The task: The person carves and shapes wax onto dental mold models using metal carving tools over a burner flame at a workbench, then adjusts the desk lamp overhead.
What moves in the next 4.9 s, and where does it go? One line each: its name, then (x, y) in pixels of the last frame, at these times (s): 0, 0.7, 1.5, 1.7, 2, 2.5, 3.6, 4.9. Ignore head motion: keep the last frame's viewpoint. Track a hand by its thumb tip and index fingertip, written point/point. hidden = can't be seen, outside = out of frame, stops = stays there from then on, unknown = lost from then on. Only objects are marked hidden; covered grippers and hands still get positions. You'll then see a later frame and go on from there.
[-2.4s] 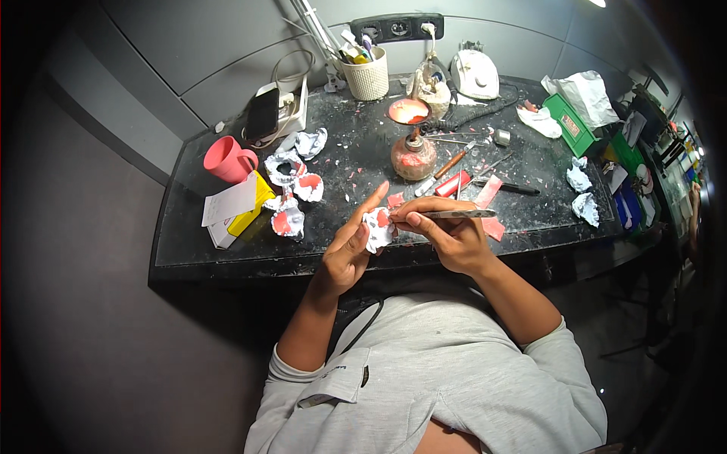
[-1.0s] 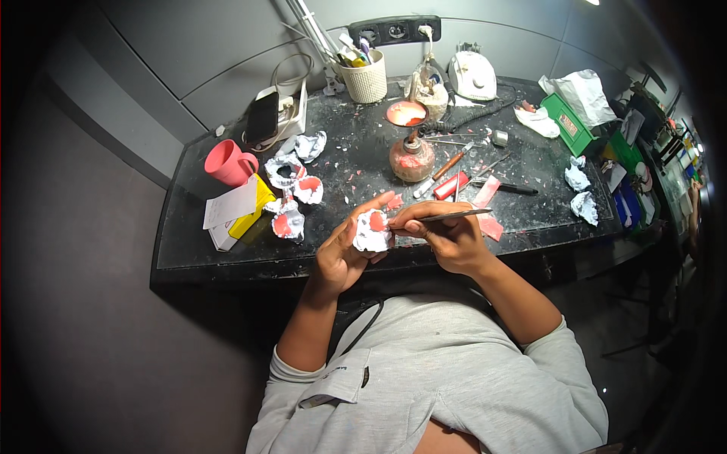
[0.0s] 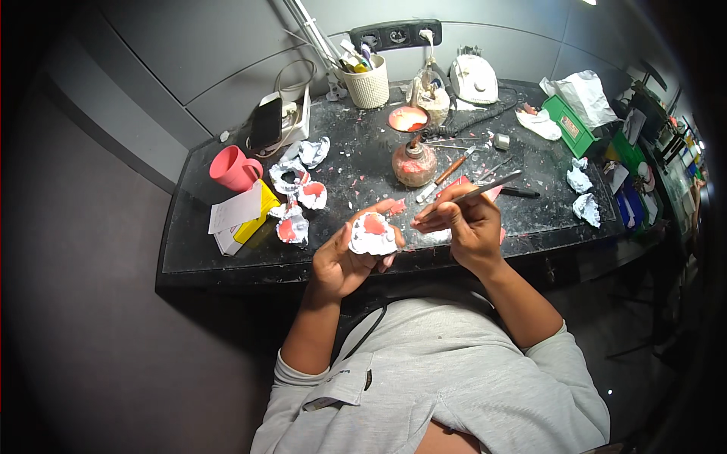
white dental cast with pink wax: (373, 234) (382, 242) (383, 242) (384, 241) (373, 234) (373, 235) (371, 234) (337, 205)
flat-handled metal scalpel: (471, 194) (438, 274) (438, 270) (443, 268) (450, 227) (446, 223) (447, 217) (512, 162)
left hand: (344, 222)/(389, 201) (383, 259)/(392, 204) (384, 255)/(393, 204) (386, 253)/(394, 204) (338, 212)/(383, 216) (341, 210)/(379, 222) (341, 209)/(373, 221) (298, 199)/(331, 173)
right hand: (441, 203)/(435, 205) (407, 260)/(390, 235) (409, 252)/(396, 230) (412, 251)/(398, 230) (414, 225)/(408, 213) (411, 224)/(400, 221) (414, 221)/(402, 219) (493, 162)/(480, 179)

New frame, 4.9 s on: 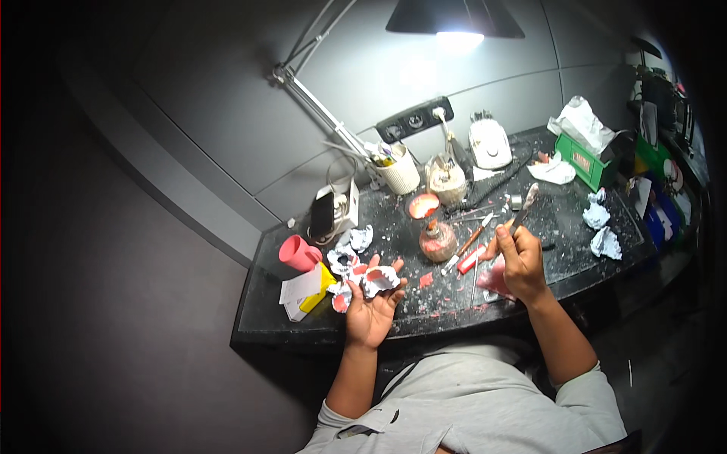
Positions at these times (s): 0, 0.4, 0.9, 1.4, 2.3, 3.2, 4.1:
white dental cast with pink wax: (379, 280) (376, 281) (344, 256) (335, 244) (358, 237) (367, 222) (359, 227)
flat-handled metal scalpel: (517, 220) (507, 210) (556, 193) (495, 253) (459, 208) (472, 205) (476, 209)
left hand: (346, 278)/(374, 255) (357, 294)/(374, 254) (321, 245)/(349, 229) (327, 226)/(351, 215) (336, 211)/(355, 201) (359, 217)/(365, 198) (357, 227)/(352, 203)
right hand: (498, 226)/(491, 243) (494, 224)/(499, 245) (547, 195)/(536, 203) (477, 285)/(487, 275) (441, 244)/(449, 245) (455, 228)/(459, 236) (455, 237)/(459, 238)

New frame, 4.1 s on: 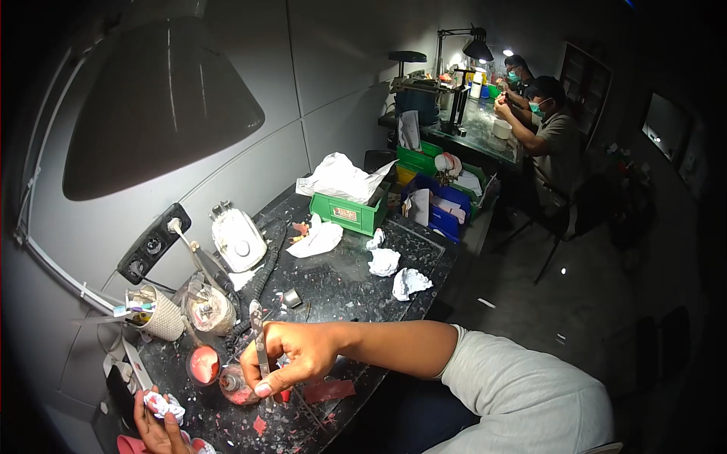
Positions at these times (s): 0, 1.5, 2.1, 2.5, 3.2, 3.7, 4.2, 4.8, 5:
white dental cast with pink wax: (164, 406) (240, 420) (239, 422) (239, 418) (240, 416) (240, 422) (241, 422) (243, 420) (239, 414)
flat-handled metal scalpel: (261, 350) (287, 413) (292, 418) (289, 413) (293, 420) (292, 414) (288, 407) (282, 402) (277, 391)
left hand: (162, 409)/(140, 382) (261, 413)/(227, 409) (260, 415)/(228, 410) (254, 411)/(224, 408) (252, 409)/(224, 409) (255, 416)/(231, 409) (258, 418)/(237, 410) (260, 417)/(236, 408) (256, 417)/(227, 402)
right hand: (261, 394)/(264, 387) (256, 413)/(241, 408) (260, 420)/(241, 414) (259, 417)/(241, 410) (259, 418)/(240, 412) (260, 413)/(240, 407) (259, 411)/(241, 404) (254, 406)/(238, 399) (250, 395)/(239, 386)

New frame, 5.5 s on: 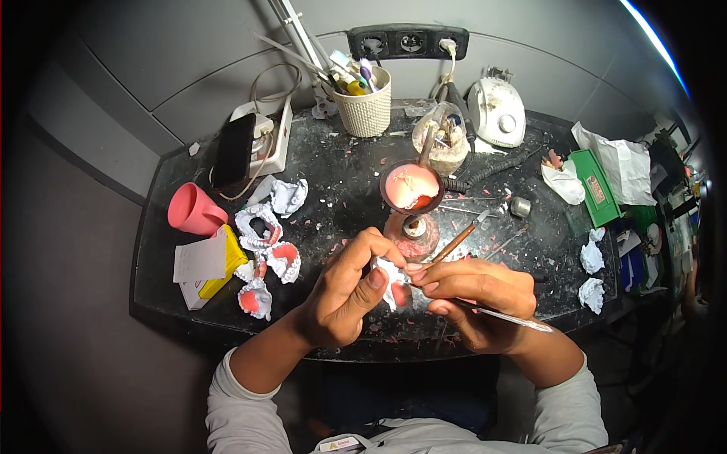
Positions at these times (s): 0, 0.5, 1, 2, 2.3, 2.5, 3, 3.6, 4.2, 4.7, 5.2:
white dental cast with pink wax: (391, 284) (391, 289) (387, 288) (339, 227) (346, 223) (348, 223) (357, 227) (357, 229) (366, 242) stops
flat-handled metal scalpel: (486, 311) (484, 319) (506, 294) (405, 339) stops
thin metal wax spatula: (442, 335) (442, 335) (442, 335) (457, 302) (465, 292) (489, 263) (503, 181) (487, 192) (485, 197) (486, 193) (480, 199)
left hand: (383, 269)/(397, 261) (382, 272)/(400, 271) (369, 261)/(396, 264) (302, 203)/(327, 196) (330, 211)/(336, 195) (361, 234)/(342, 200) (379, 248)/(352, 204) (380, 250)/(354, 205) (393, 262)/(367, 219) stops
right hand: (427, 302)/(430, 283) (423, 304)/(424, 291) (453, 273)/(455, 262) (488, 272)/(486, 264) (493, 275)/(494, 265) (524, 225)/(522, 224) (529, 181)/(537, 163) (517, 185)/(525, 170) (505, 186)/(514, 174) (511, 179)/(517, 173) (505, 183)/(509, 175)

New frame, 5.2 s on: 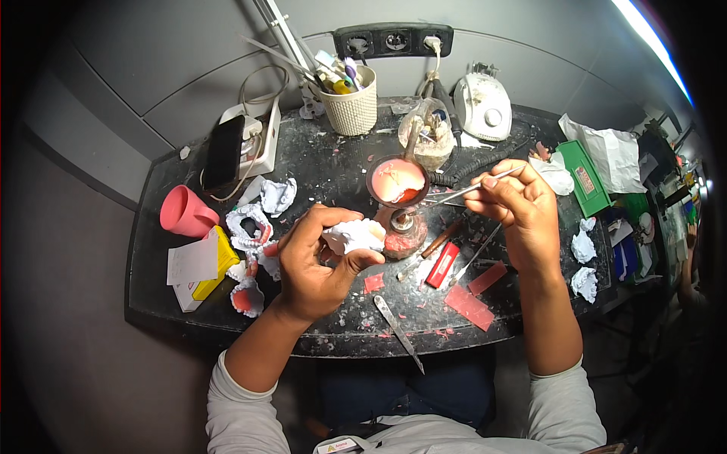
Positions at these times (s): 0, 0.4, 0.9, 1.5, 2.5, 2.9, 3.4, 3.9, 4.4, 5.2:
white dental cast with pink wax: (357, 237) (367, 253) (369, 254) (369, 253) (375, 251) (375, 251) (374, 252) (382, 281) (356, 242) (352, 237)
thin metal wax spatula: (466, 191) (449, 213) (454, 213) (459, 214) (462, 210) (463, 209) (463, 213) (468, 200) stops
left hand: (383, 255)/(357, 217) (398, 271)/(372, 231) (399, 273)/(374, 232) (399, 273)/(374, 232) (395, 270)/(374, 228) (395, 269)/(374, 227) (393, 270)/(375, 225) (395, 324)/(378, 250) (330, 234)/(357, 214) (312, 198)/(356, 209)
right hand: (490, 174)/(495, 166) (482, 192)/(487, 179) unknown

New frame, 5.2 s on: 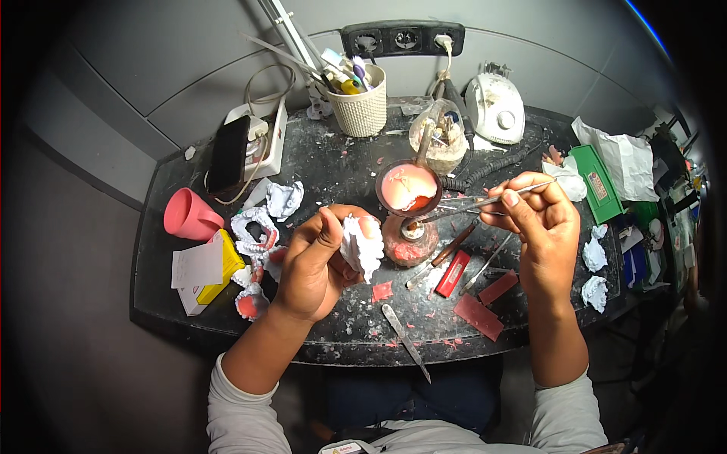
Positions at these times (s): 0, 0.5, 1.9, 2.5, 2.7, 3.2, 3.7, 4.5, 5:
white dental cast with pink wax: (361, 245) (361, 245) (357, 244) (367, 252) (370, 253) (370, 253) (374, 251) (378, 253) (379, 256)
thin metal wax spatula: (484, 203) (485, 203) (490, 194) (479, 235) (476, 236) (476, 235) (475, 233) (476, 229) (475, 228)
left hand: (319, 205)/(365, 216) (318, 205)/(363, 214) (314, 204)/(358, 212) (334, 209)/(373, 227) (339, 211)/(373, 227) (339, 212)/(373, 228) (347, 216)/(375, 226) (362, 227)/(376, 227) (369, 233)/(381, 228)
right hand: (509, 189)/(510, 181) (509, 190)/(510, 181) (512, 190)/(517, 176) (512, 233)/(525, 215) (504, 237)/(517, 219) unknown

